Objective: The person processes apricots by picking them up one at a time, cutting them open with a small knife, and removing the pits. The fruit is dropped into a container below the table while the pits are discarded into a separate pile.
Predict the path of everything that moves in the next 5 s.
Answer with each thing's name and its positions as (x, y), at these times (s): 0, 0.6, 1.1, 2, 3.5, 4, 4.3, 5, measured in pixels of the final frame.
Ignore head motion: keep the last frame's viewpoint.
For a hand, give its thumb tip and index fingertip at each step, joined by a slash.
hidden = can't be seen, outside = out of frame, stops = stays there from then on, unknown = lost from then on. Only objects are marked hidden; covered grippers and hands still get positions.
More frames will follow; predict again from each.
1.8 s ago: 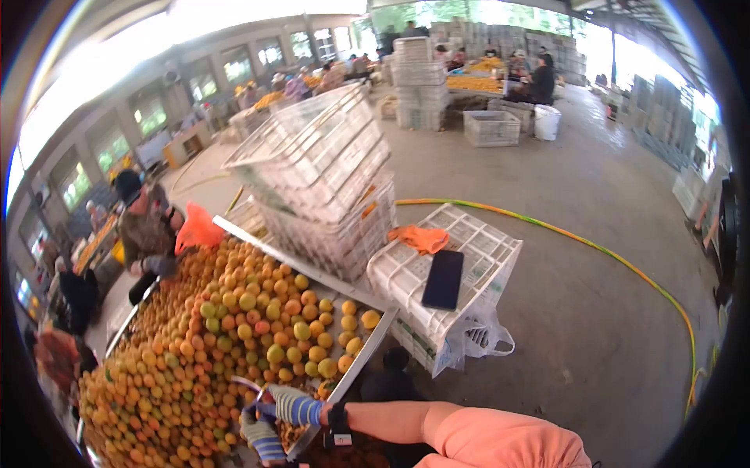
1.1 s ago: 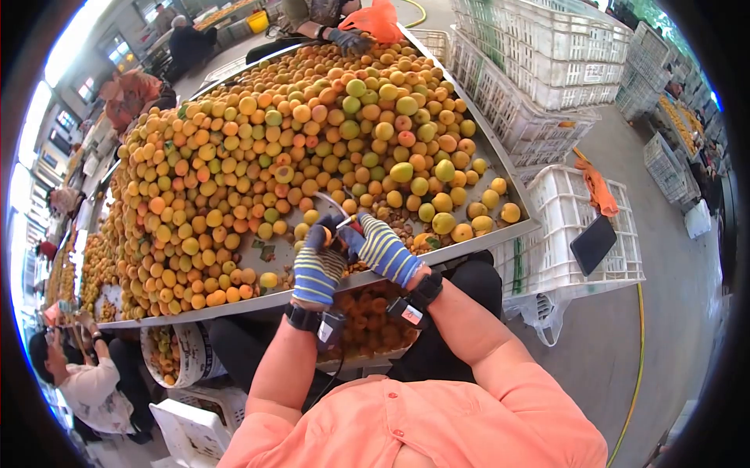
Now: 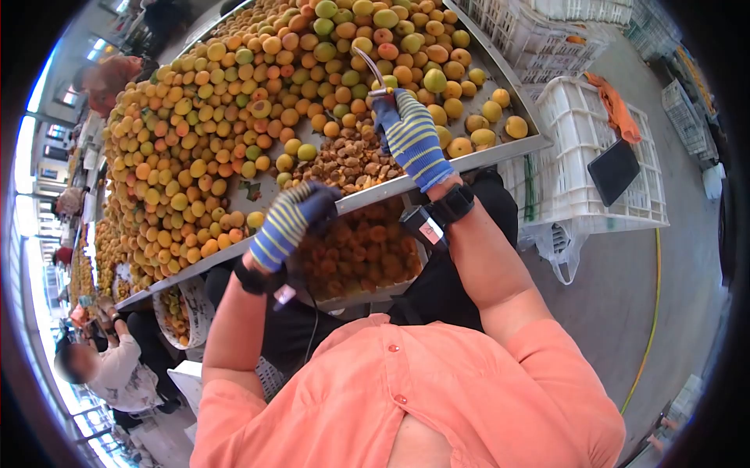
small curved knife: (380, 84) (370, 87) (339, 121) (329, 136) (323, 136) (335, 143) (329, 148) (325, 145)
orange apricot: hidden hidden (312, 145) (324, 157) (314, 140) (315, 136) (315, 146) (307, 140)
left hand: (327, 197)/(337, 196) (328, 109)/(315, 112) (293, 136)/(317, 130) (310, 134)/(324, 144) (307, 131)/(327, 130) (312, 129)/(331, 128) (296, 141)/(327, 136) (292, 137)/(315, 125)
right hand: (376, 102)/(380, 106) (370, 100)/(380, 106) (343, 133)/(346, 134) (339, 143)/(338, 169) (333, 158)/(345, 161) (338, 155)/(350, 163) (334, 163)/(349, 166) (335, 161)/(350, 163)

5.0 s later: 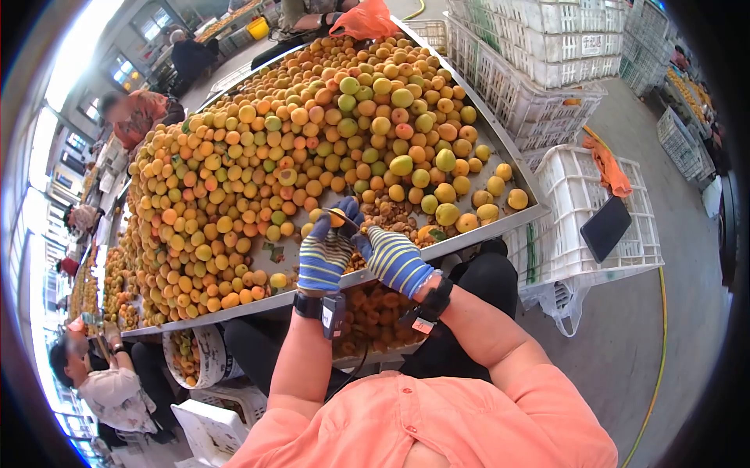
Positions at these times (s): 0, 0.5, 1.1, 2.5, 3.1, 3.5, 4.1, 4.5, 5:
small curved knife: (350, 222) (347, 222) (345, 225) (342, 234) (342, 236) (339, 238) (348, 229) (350, 229) (353, 210)
orange apricot: (335, 218) (328, 218) (332, 225) (324, 225) (322, 226) (322, 224) (339, 230) (339, 226) (339, 224)
left hand: (323, 214)/(341, 204) (320, 213)/(331, 203) (319, 216)/(341, 209) (331, 215)/(335, 212) (334, 227)/(307, 195) (333, 223)/(321, 203) (328, 220)/(330, 209) (340, 221)/(322, 204) (328, 219)/(338, 209)
right hand: (359, 237)/(370, 238) (355, 240)/(368, 238) (353, 241)/(366, 240) (347, 240)/(355, 261) (342, 255)/(354, 254) (349, 235)/(362, 265) (352, 243)/(364, 246) (351, 247)/(357, 257) (355, 226)/(358, 235)

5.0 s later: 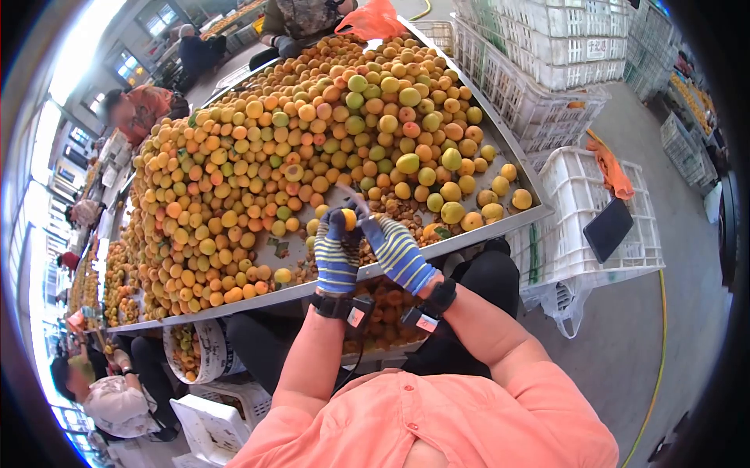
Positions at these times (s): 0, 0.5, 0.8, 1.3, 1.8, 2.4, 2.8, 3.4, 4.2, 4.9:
small curved knife: (361, 206) (375, 196) (376, 201) (368, 216) (374, 207) (369, 189) (368, 192) (415, 171) (435, 179) (449, 176)
orange apricot: (347, 219) (358, 221) (366, 223) (376, 226) (367, 230) (357, 235) (349, 239) (374, 237) (389, 246) (402, 242)
left hand: (336, 213)/(346, 204) (354, 219)/(364, 217) (364, 222)/(370, 225) (363, 218)/(375, 219) (365, 216)/(361, 220) (365, 222)/(360, 225) (342, 222)/(349, 219) (365, 234)/(371, 224) (377, 229)/(394, 230) (386, 228)/(406, 231)
right hand: (363, 221)/(365, 231) (366, 218)/(374, 212) (371, 218)/(370, 221) (362, 232)/(375, 222) (364, 223)/(356, 225) (360, 203)/(357, 211) (361, 212)/(362, 208) (398, 179)/(394, 197) (413, 180)/(402, 199) (427, 174)/(418, 197)

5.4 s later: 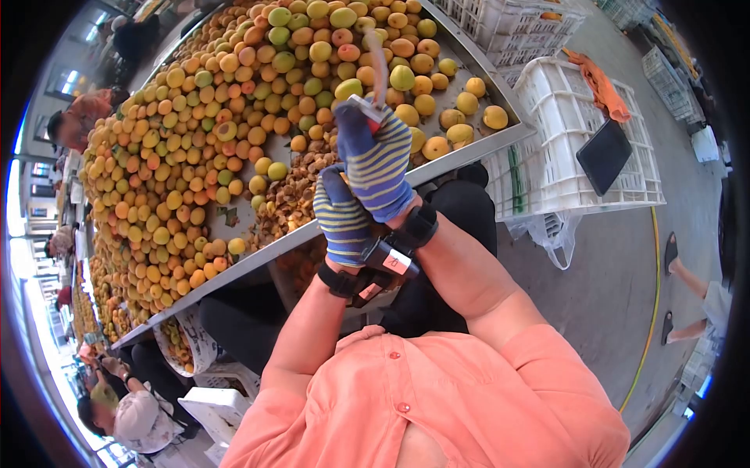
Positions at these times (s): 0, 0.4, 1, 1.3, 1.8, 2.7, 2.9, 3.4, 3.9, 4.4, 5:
small curved knife: (377, 99) (406, 93) (389, 103) (384, 109) (395, 85) (398, 75) (384, 80) (388, 86) (367, 99) (354, 107) (354, 113)
orange apricot: (345, 179) (344, 182) (333, 186) (331, 185) (319, 180) (326, 191) (330, 204) (341, 203) (329, 219) (332, 210) (322, 216)
left hand: (363, 170)/(350, 170) (354, 176)/(336, 160) (300, 174)/(332, 169) (299, 173)/(328, 167) (306, 182)/(314, 165) (318, 201)/(319, 186) (326, 207)/(324, 185) (334, 203)/(332, 180) (294, 194)/(331, 201) (298, 185)/(333, 200) (282, 187)/(324, 191)
right hand: (335, 110)/(334, 121) (385, 87)/(379, 117) (371, 99)/(368, 129) (372, 100)/(364, 131) (376, 81)/(364, 121) (378, 75)/(375, 118) (362, 83)/(370, 125) (365, 88)/(371, 133) (342, 101)/(345, 142) (325, 115)/(324, 158) (341, 108)/(342, 142)

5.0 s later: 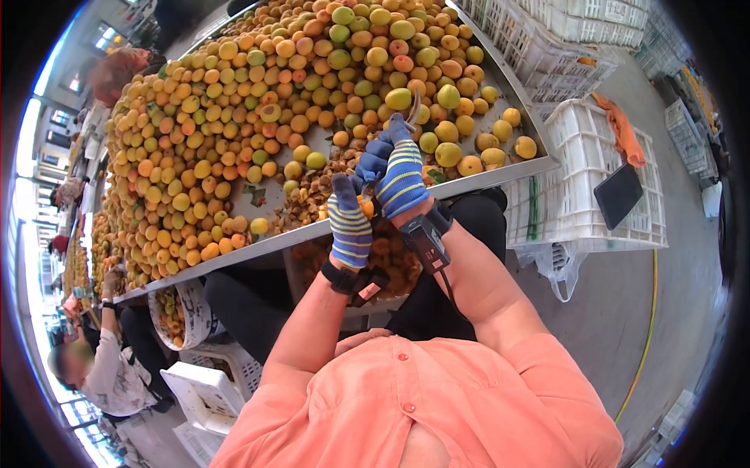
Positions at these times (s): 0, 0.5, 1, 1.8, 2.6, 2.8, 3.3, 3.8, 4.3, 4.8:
small curved knife: (411, 118) (398, 101) (408, 117) (341, 158) (324, 183) (321, 183) (316, 187) (324, 186) (346, 152) (326, 180)
orange apricot: (364, 207) (367, 200) (361, 202) (326, 170) hidden hidden hidden (314, 192) (329, 163) (314, 184)
left hand: (333, 172)/(369, 184) (337, 168)/(370, 175) (324, 169)/(365, 174) (294, 153)/(337, 154) (319, 183)/(334, 183) (320, 187)/(338, 188) (341, 207)/(344, 191) (321, 203)/(339, 191) (334, 187)/(339, 178) (295, 174)/(308, 163)
right hand: (400, 112)/(396, 142) (378, 106)/(373, 141) (393, 112)/(392, 145) (332, 179)/(332, 158) (322, 203)/(319, 174) (321, 203)/(321, 187) (315, 207)/(318, 188) (314, 204)/(316, 190) (332, 166)/(330, 168) (321, 194)/(337, 190)

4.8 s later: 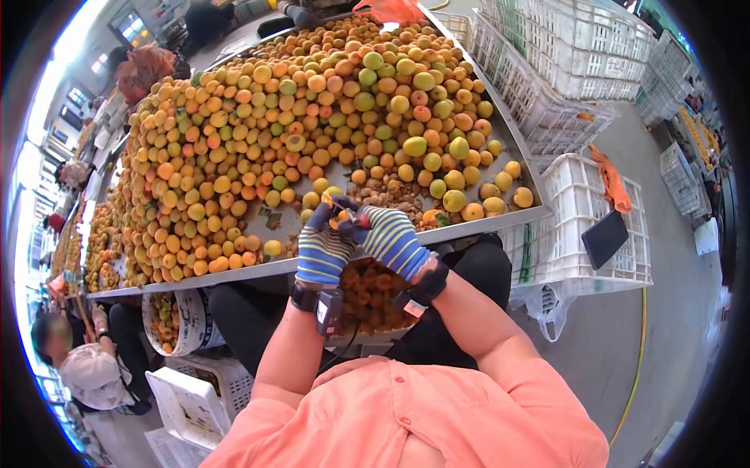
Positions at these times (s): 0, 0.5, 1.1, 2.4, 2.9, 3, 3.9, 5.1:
small curved knife: (349, 213) (351, 213) (382, 188) (371, 184) (368, 177) (366, 172) (361, 201) (345, 205)
orange apricot: (337, 215) (342, 224) (343, 236) hidden hidden hidden hidden hidden
yellow-green apricot: hidden hidden hidden hidden (296, 137) (293, 134) (313, 195) (307, 202)
left hand: (322, 204)/(334, 196) (332, 208)/(340, 200) (331, 216)/(345, 226) (297, 178)/(283, 164) (302, 140)/(291, 131) (292, 139)/(292, 130) (297, 188)/(321, 179) (289, 193)/(318, 192)
right hand: (345, 224)/(357, 223) (343, 227)/(364, 221) (368, 195)/(387, 199) (366, 199)/(381, 196) (363, 194)/(377, 191) (363, 192)/(376, 189) (362, 221)/(373, 213) (350, 217)/(361, 214)

